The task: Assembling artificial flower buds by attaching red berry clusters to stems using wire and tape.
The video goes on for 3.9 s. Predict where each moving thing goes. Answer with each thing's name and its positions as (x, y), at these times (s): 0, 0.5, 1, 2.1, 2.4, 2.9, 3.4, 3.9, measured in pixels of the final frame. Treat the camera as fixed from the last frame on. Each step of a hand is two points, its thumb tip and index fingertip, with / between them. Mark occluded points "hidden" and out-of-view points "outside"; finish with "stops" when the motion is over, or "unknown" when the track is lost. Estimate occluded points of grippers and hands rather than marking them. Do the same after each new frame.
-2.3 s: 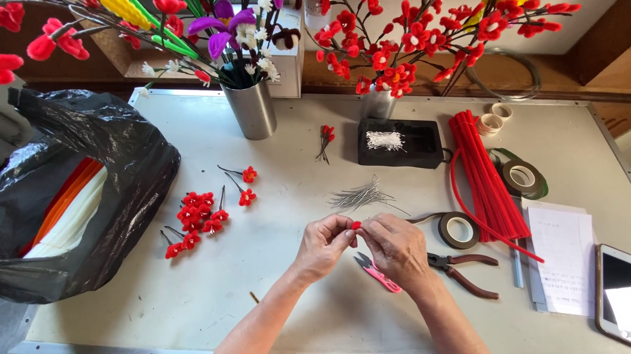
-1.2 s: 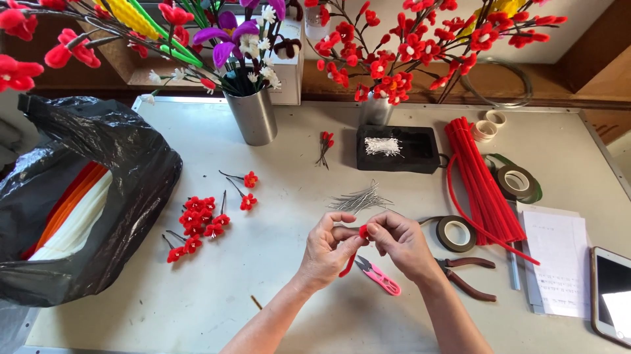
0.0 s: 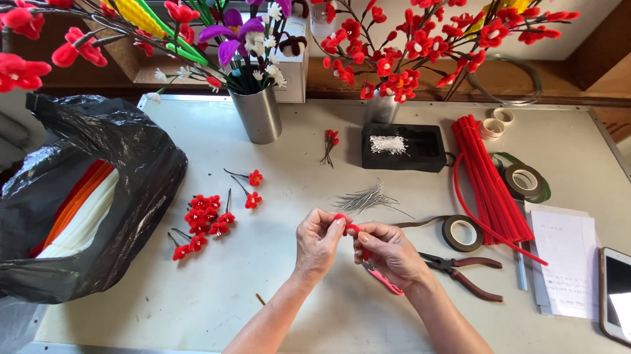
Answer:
small red pipe-cleaner flower piece: (348, 224) (351, 223) (351, 223) (353, 237) (353, 239) (356, 229) stops
left hand: (343, 220)/(343, 223) (347, 224)/(344, 227) (352, 229)/(349, 229) (361, 245)/(354, 239) (357, 240)/(353, 239) (355, 233)/(352, 235) (354, 231)/(353, 232) (355, 235)/(354, 238)
right hand: (359, 235)/(354, 234) (363, 238)/(356, 226) (364, 236)/(359, 222) (363, 238)/(354, 234) (365, 241)/(355, 236) (367, 239)/(361, 231) (363, 237)/(361, 228) (364, 240)/(362, 247)

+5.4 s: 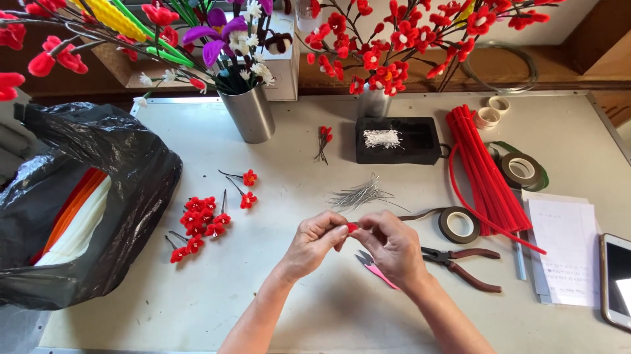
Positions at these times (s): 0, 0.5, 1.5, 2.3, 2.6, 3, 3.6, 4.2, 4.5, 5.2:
small red pipe-cleaner flower piece: (351, 227) (363, 235) (373, 240) (380, 241) (372, 231) (377, 237) (384, 244) (381, 238) (387, 239) (381, 234)
brown-handled needle-nose pliers: (456, 261) (456, 261) (456, 261) (454, 254) (449, 263) (407, 254) (405, 261) stops
left hand: (347, 229)/(351, 233) (361, 243)/(362, 241) (374, 251)/(379, 247) (373, 250)/(374, 252) (369, 244)/(371, 246) (375, 250)/(377, 253) (377, 257)/(378, 261) (377, 255)/(378, 262) (381, 255)/(381, 261) (376, 248)/(377, 255)
right hand: (356, 229)/(354, 224) (364, 238)/(364, 241) (405, 260)/(407, 250) (469, 256)/(464, 254) (461, 273)/(454, 256) (409, 271)/(413, 238) (413, 276)/(408, 250) (417, 266)/(420, 258) (423, 273)/(415, 256) (418, 270)/(413, 253)

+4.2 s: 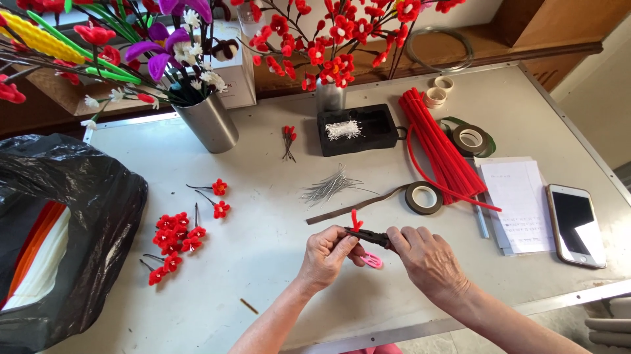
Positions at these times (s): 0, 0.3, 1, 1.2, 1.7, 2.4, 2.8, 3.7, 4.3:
small red pipe-cleaner flower piece: (355, 222) (360, 222) (354, 219) (337, 210) (332, 218) (345, 223) (327, 222) (333, 209) (347, 216)
brown-handled needle-nose pliers: (383, 239) (383, 243) (381, 239) (395, 234) (451, 226) (402, 223) (415, 229) stops
left hand: (353, 239)/(356, 245) (357, 238)/(359, 244) (352, 233)/(354, 239) (340, 224)/(343, 229) (326, 231)/(333, 232) (336, 232)/(330, 239) (315, 227)/(315, 231) (336, 219)/(337, 213) (349, 229)/(345, 227)
right hand: (393, 242)/(394, 234) (399, 248)/(390, 234) (394, 246)/(388, 231) (407, 250)/(398, 228) (448, 242)/(433, 218) (389, 235)/(396, 213) (335, 225)/(332, 222) (343, 223)/(338, 207) (343, 226)/(337, 219)

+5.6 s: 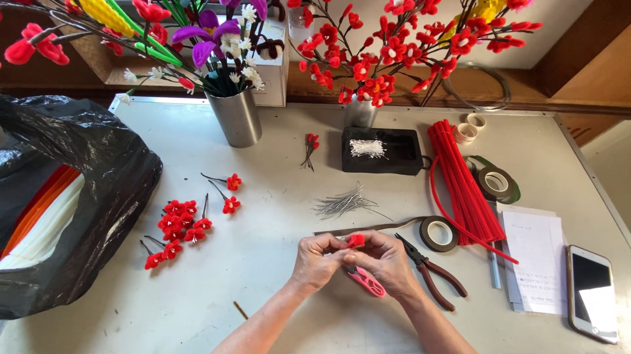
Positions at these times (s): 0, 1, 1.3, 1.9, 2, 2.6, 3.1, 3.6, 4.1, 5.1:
small red pipe-cleaner flower piece: (355, 240) (355, 237) (355, 232) (349, 234) (349, 235) (346, 237) (348, 235) (345, 237) (337, 243) (344, 235)
left hand: (356, 253)/(350, 255) (356, 251)/(349, 255) (354, 247)/(356, 244) (343, 238)/(342, 239) (343, 238)/(341, 239) (338, 238)/(343, 240) (342, 238)/(341, 234) (342, 239)/(336, 231) (332, 248)/(333, 235) (339, 242)/(342, 235)
right hand: (348, 255)/(350, 244) (350, 251)/(348, 244) (352, 245)/(346, 237) (353, 242)/(348, 235) (352, 243)/(348, 236) (350, 245)/(348, 237) (352, 243)/(350, 236) (352, 244)/(351, 240) (346, 250)/(345, 246) (348, 245)/(345, 240)

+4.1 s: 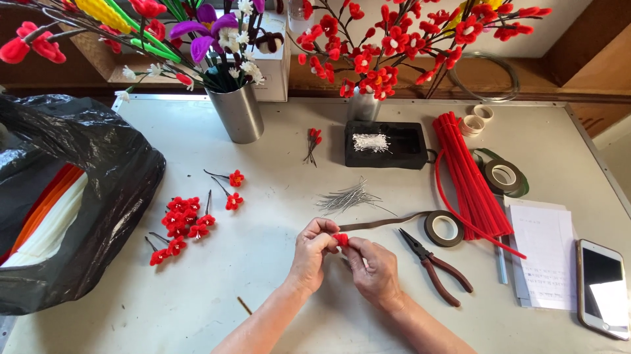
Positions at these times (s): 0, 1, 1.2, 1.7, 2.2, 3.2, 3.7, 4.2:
small red pipe-cleaner flower piece: (340, 239) (346, 231) (350, 230) (347, 233) (351, 234) (353, 241) stops
left hand: (334, 245)/(335, 232) (341, 239)/(345, 231) (350, 240)/(354, 232) (347, 235)/(350, 234) (353, 239)/(358, 240) (352, 241)/(356, 244) (352, 238)/(353, 242) (356, 242)/(358, 246)
right hand: (348, 246)/(348, 242) (351, 241)/(347, 236) (353, 240)/(348, 236) (364, 232)/(356, 234) (364, 238)/(359, 240) (362, 241)/(357, 243) stops

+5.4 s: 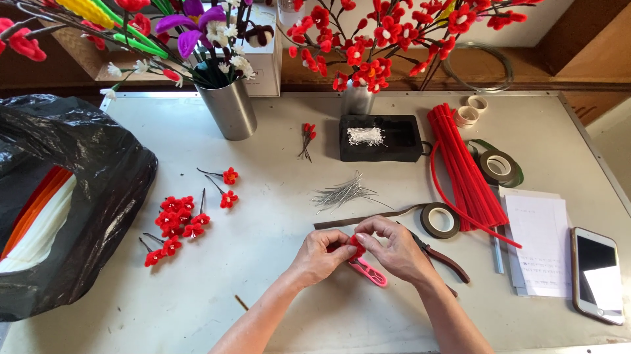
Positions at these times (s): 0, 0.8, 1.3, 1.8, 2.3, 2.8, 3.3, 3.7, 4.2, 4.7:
small red pipe-cleaner flower piece: (355, 246) (349, 244) (356, 250) (350, 230) (353, 243) (353, 237) (344, 228) (345, 229) (346, 225) (340, 248)
left hand: (357, 248)/(357, 249) (357, 254)/(354, 253) (360, 251)/(360, 250) (354, 235)/(355, 229) (359, 245)/(361, 242) (359, 240)/(358, 235) (352, 230)/(353, 227) (354, 233)/(354, 228) (353, 236)/(349, 225) (336, 247)/(337, 252)
right hand: (360, 236)/(355, 234) (353, 238)/(348, 237) (356, 238)/(351, 240) (366, 220)/(357, 218) (355, 235)/(350, 237) (358, 228)/(354, 233) (360, 223)/(353, 227) (357, 229)/(353, 232) (356, 226)/(355, 228) (389, 141)/(385, 138)

